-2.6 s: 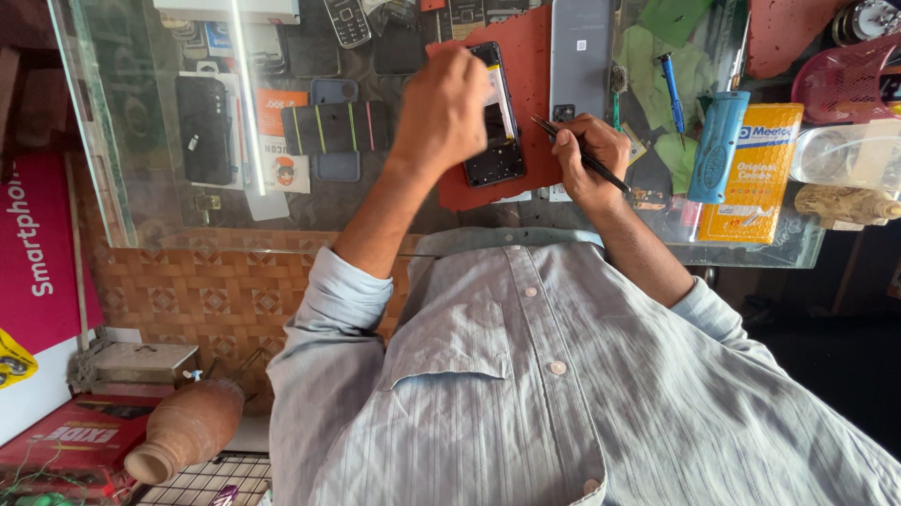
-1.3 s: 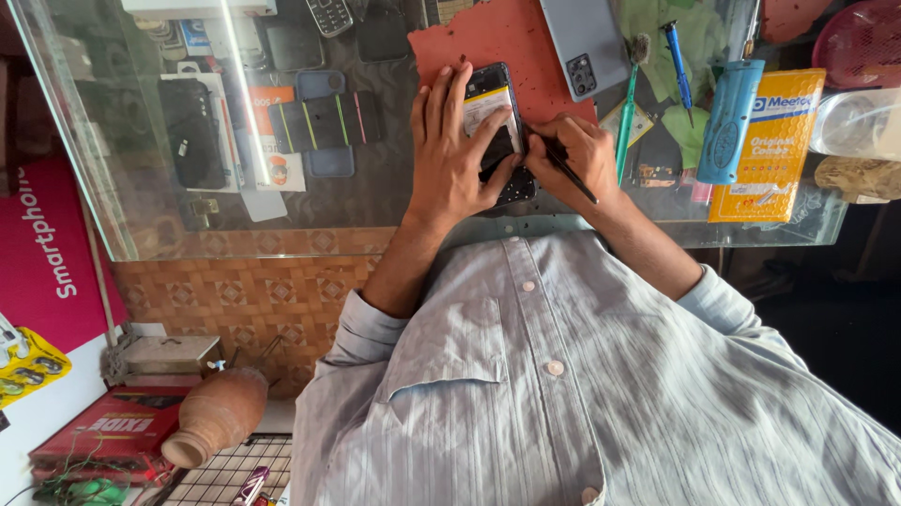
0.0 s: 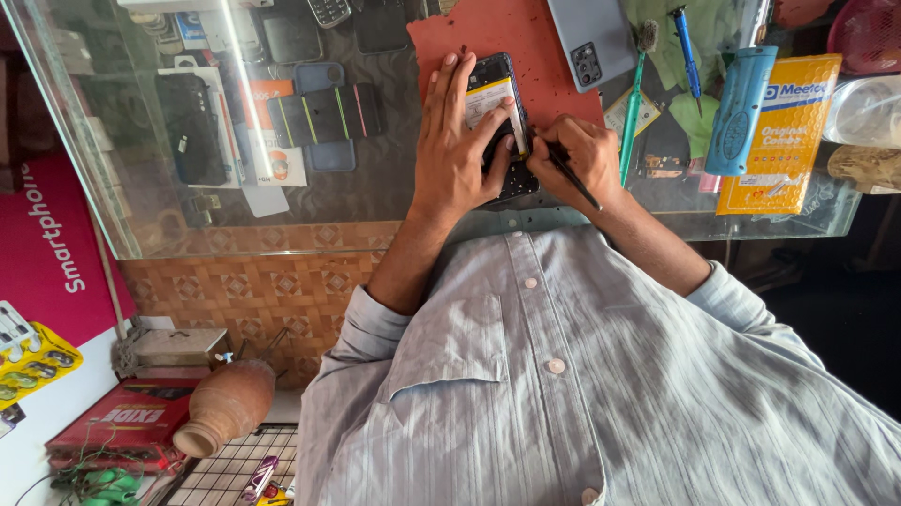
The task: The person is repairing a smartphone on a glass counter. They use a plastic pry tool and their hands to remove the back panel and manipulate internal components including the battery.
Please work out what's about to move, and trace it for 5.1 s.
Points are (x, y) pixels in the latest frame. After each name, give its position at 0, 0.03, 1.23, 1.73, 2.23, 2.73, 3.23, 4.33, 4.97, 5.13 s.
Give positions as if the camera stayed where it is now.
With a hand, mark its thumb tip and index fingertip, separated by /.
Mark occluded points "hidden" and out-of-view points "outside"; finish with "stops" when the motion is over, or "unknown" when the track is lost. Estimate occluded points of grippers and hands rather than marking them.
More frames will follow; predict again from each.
thin black pry tool: (566, 170) (567, 168) (561, 167) (569, 155) (571, 160) (565, 156) stops

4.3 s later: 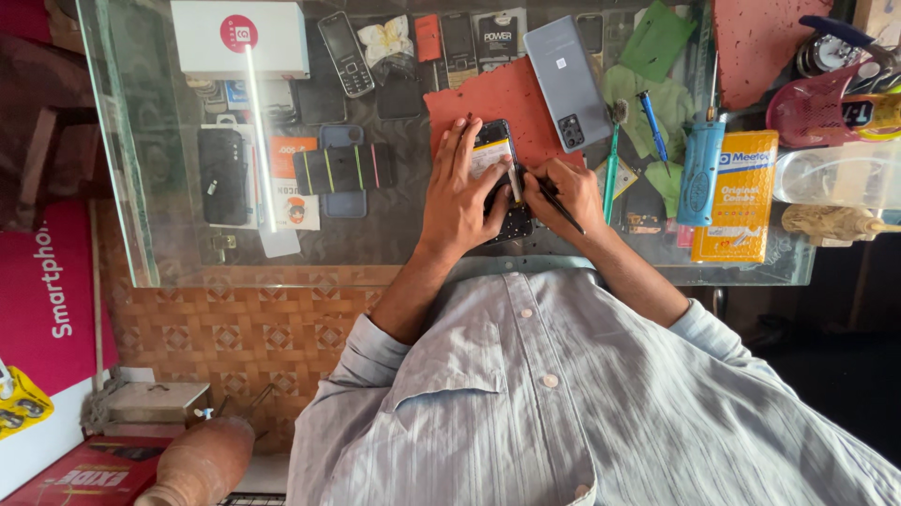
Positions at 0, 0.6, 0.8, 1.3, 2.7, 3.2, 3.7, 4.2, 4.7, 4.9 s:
opened black smartphone: (498, 179) (499, 178) (499, 179) (499, 181) (493, 182) (497, 179) (496, 191) (465, 190) (475, 177) (479, 173)
thin black pry tool: (555, 201) (559, 201) (554, 201) (543, 176) (563, 173) (588, 173) (610, 192) (598, 201) stops
left hand: (506, 186)/(508, 157) (507, 187)/(508, 160) (506, 188)/(508, 160) (507, 190)/(508, 163) (429, 125)/(429, 109) (464, 204)/(489, 178) (455, 200)/(513, 168) (470, 225)/(485, 154) (492, 199)/(457, 143) (498, 195)/(458, 140)
right hand: (529, 180)/(538, 180) (530, 178)/(540, 180) (527, 177)/(534, 173) (518, 153)/(527, 147) (542, 145)/(543, 144) (564, 141)/(555, 134) (584, 161)/(582, 155) (574, 180)/(580, 163) stops

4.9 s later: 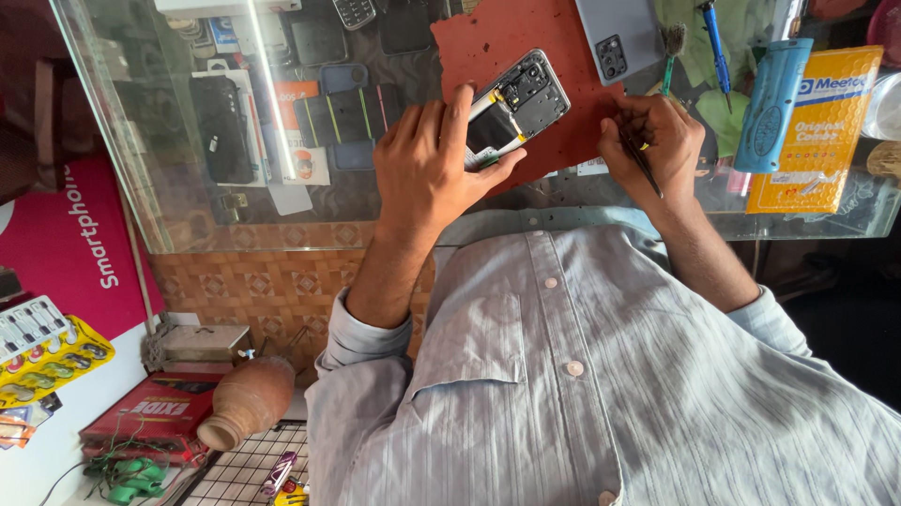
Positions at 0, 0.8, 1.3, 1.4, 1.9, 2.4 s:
opened black smartphone: (497, 118) (512, 132) stops
thin black pry tool: (638, 152) (593, 149) (591, 149) stops
left hand: (519, 146)/(466, 83) (529, 127)/(482, 74) stops
right hand: (608, 121)/(623, 104) (565, 118)/(571, 109) (563, 114)/(568, 109) stops

